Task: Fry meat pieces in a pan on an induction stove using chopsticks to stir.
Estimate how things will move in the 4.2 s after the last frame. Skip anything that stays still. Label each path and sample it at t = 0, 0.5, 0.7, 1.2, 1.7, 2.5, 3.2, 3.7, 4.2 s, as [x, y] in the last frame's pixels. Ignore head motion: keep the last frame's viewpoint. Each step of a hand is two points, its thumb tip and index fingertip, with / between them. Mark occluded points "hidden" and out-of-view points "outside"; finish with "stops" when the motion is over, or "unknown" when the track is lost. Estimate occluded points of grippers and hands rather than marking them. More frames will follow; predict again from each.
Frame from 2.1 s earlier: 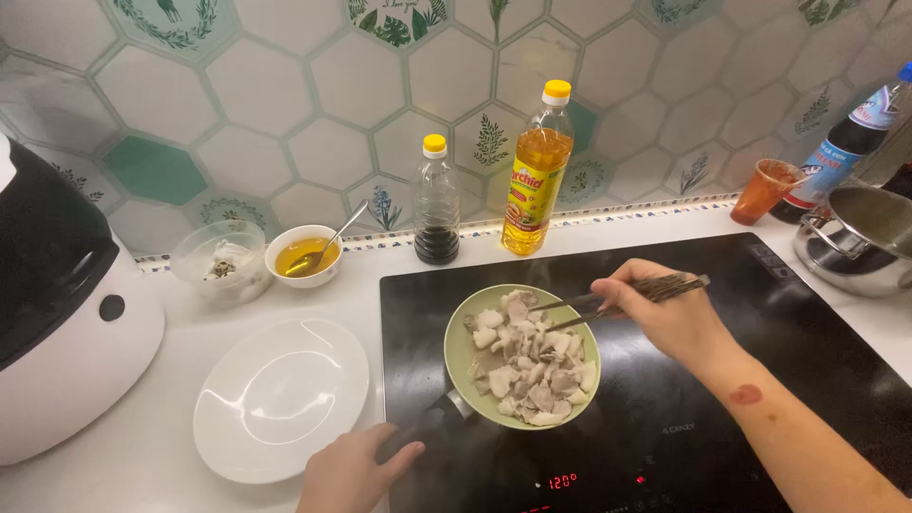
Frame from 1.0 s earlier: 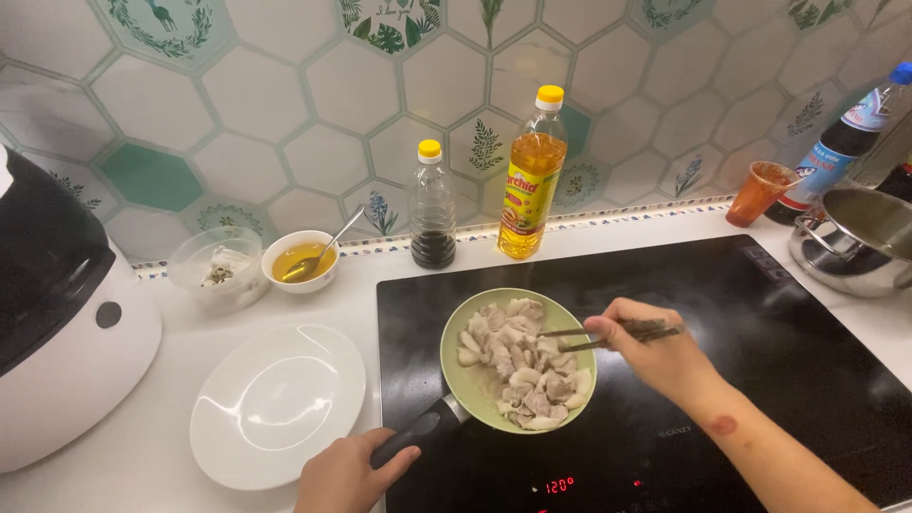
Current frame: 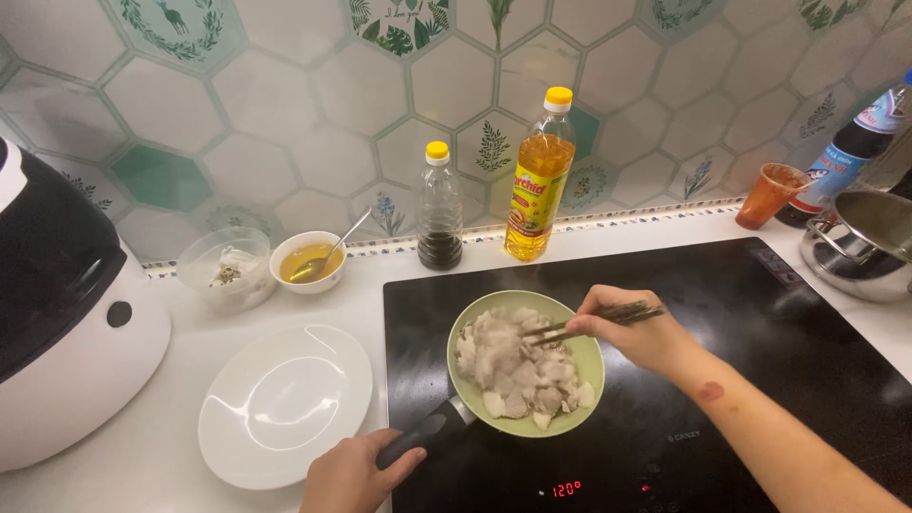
pair of dark chopsticks: [596, 322] [561, 349] [606, 306] [552, 329] [599, 302] [608, 307] [615, 321] [614, 319] [599, 328]
pale meat pieces: [522, 365] [520, 367] [525, 369] [522, 376] [526, 373] [523, 378] [515, 383] [506, 378] [516, 366]
right hand: [576, 325]/[581, 327] [542, 353]/[547, 349] [585, 297]/[584, 299] [533, 311]/[536, 326] [586, 287]/[584, 291] [587, 294]/[584, 305] [596, 294]/[595, 318] [607, 284]/[598, 311] [575, 338]/[580, 333]

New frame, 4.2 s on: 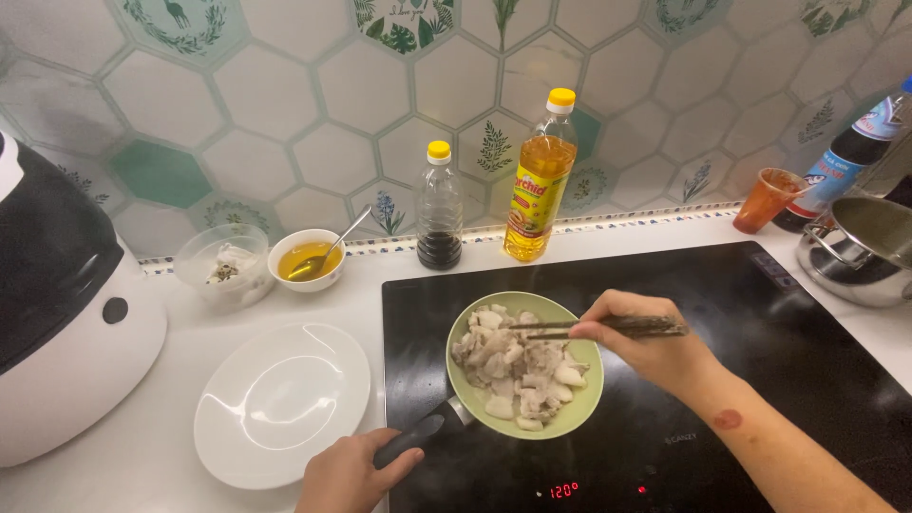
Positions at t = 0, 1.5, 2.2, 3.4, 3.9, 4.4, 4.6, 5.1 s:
pair of dark chopsticks: [600, 328] [618, 295] [552, 322] [625, 294] [574, 305] [532, 338] [574, 304] [583, 317]
right hand: [576, 337]/[581, 332] [597, 288]/[595, 293] [530, 315]/[528, 318] [600, 276]/[597, 284] [563, 299]/[560, 302] [514, 330]/[516, 338] [551, 298]/[552, 303] [559, 304]/[555, 318]

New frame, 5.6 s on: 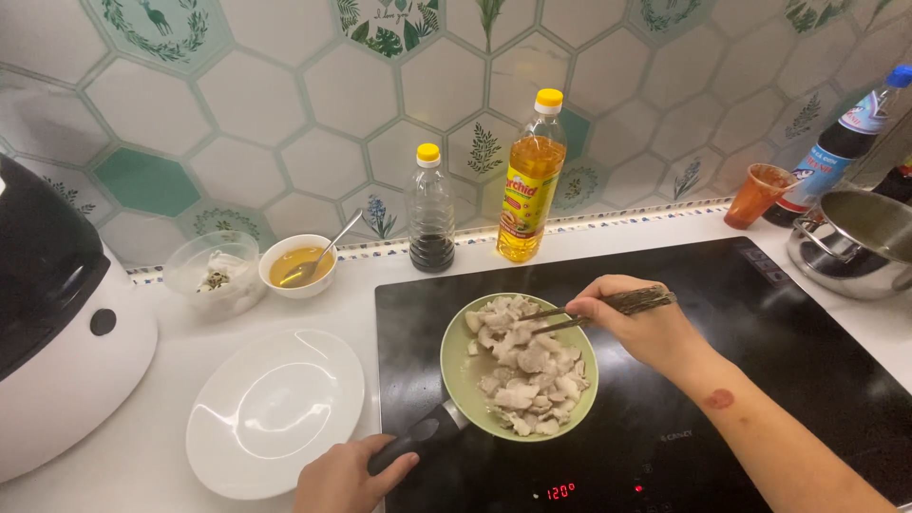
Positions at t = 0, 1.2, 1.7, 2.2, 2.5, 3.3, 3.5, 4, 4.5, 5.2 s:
pair of dark chopsticks: [598, 309] [599, 341] [601, 331] [605, 347] [578, 371] [595, 377] [599, 341] [615, 336] [622, 317] [587, 370]
pale meat pieces: [524, 365] [519, 368] [520, 366] [509, 368] [507, 361] [510, 368] [511, 365] [510, 373] [513, 367] [506, 361]
right hand: [578, 307]/[576, 311] [581, 335]/[582, 341] [584, 337]/[584, 336] [588, 324]/[592, 348] [565, 380]/[570, 376] [586, 368]/[590, 376] [585, 347]/[585, 347] [596, 330]/[600, 340] [603, 317]/[602, 319] [571, 369]/[572, 375]

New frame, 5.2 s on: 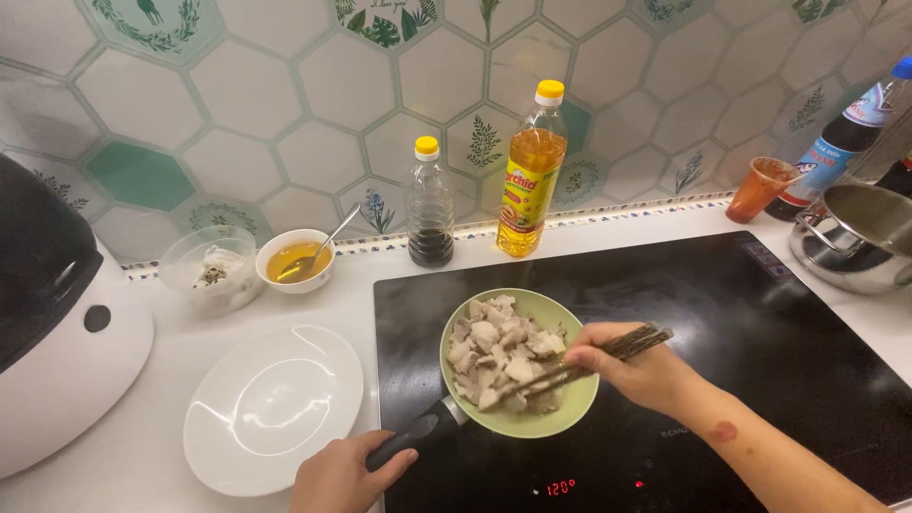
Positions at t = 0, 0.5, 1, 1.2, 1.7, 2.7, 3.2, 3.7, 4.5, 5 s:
pair of dark chopsticks: [586, 365] [586, 291] [573, 334] [545, 349] [560, 314] [574, 314] [615, 311] [578, 314] [564, 343] [589, 330]
pale meat pieces: [504, 356] [507, 352] [514, 372] [512, 371] [520, 365] [514, 376] stops
right hand: [570, 364]/[571, 370] [576, 276]/[568, 284] [566, 307]/[558, 321] [519, 347]/[523, 348] [547, 299]/[554, 310] [558, 303]/[562, 314] [586, 302]/[592, 307] [562, 301]/[561, 310] [542, 345]/[547, 343] [570, 329]/[570, 334]

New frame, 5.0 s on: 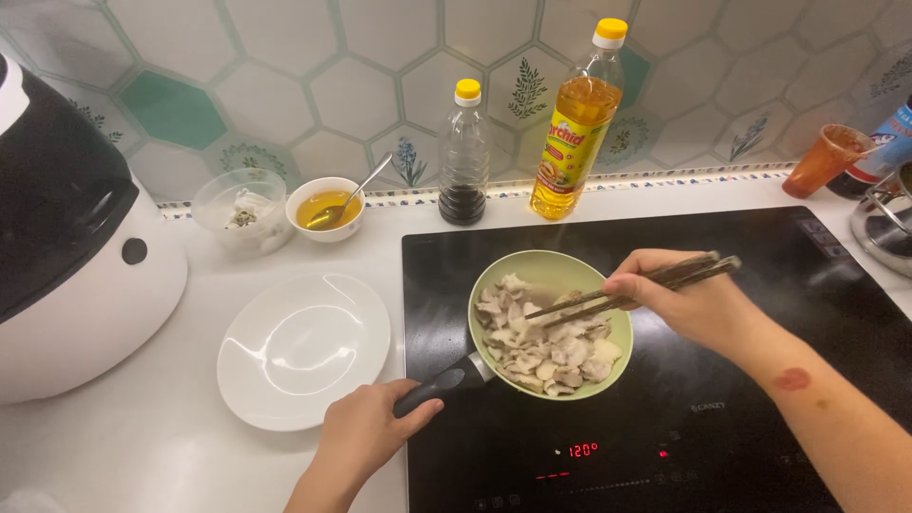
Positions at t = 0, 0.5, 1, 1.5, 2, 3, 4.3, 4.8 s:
pair of dark chopsticks: [631, 291] [640, 293] [659, 300] [669, 267] [631, 338] [616, 340] [643, 254] [600, 288]
pale meat pieces: [547, 338] [549, 325] [548, 324] [548, 322] [541, 321] [536, 315] [542, 322] [545, 334]
right hand: [612, 288]/[610, 294] [615, 300]/[615, 299] [642, 294]/[639, 299] [647, 266]/[645, 268] [620, 332]/[620, 338] [599, 348]/[605, 345] [627, 246]/[623, 250] [576, 267]/[579, 284]

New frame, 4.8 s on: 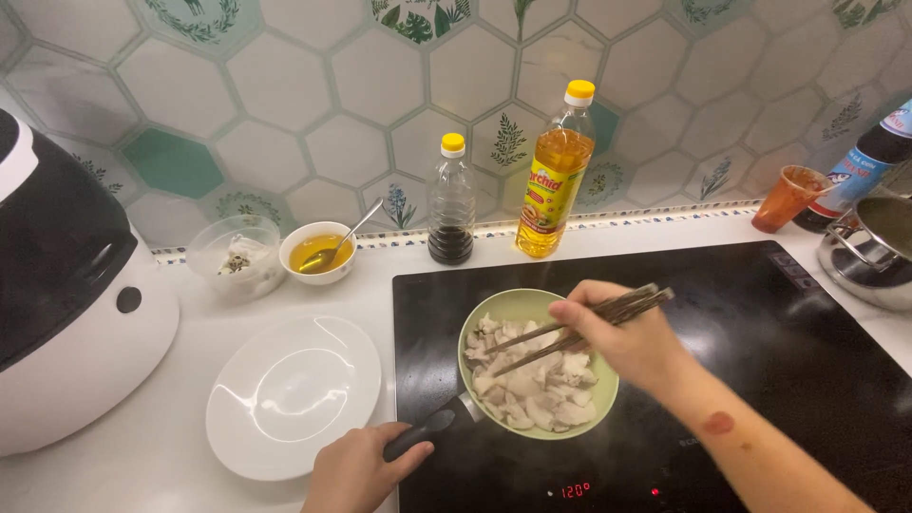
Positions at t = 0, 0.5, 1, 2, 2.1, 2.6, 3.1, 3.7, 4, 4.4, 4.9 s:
pair of dark chopsticks: [581, 329] [631, 291] [589, 344] [573, 382] [582, 367] [609, 332] [605, 346] [631, 333] [605, 355] [635, 347] [602, 366]
right hand: [558, 309]/[561, 325] [609, 275]/[611, 288] [570, 322]/[572, 340] [557, 377]/[564, 383] [561, 373]/[566, 371] [591, 322]/[594, 332] [587, 350]/[587, 349] [616, 323]/[611, 333] [589, 360]/[588, 360] [613, 328]/[622, 346] [585, 368]/[584, 366]

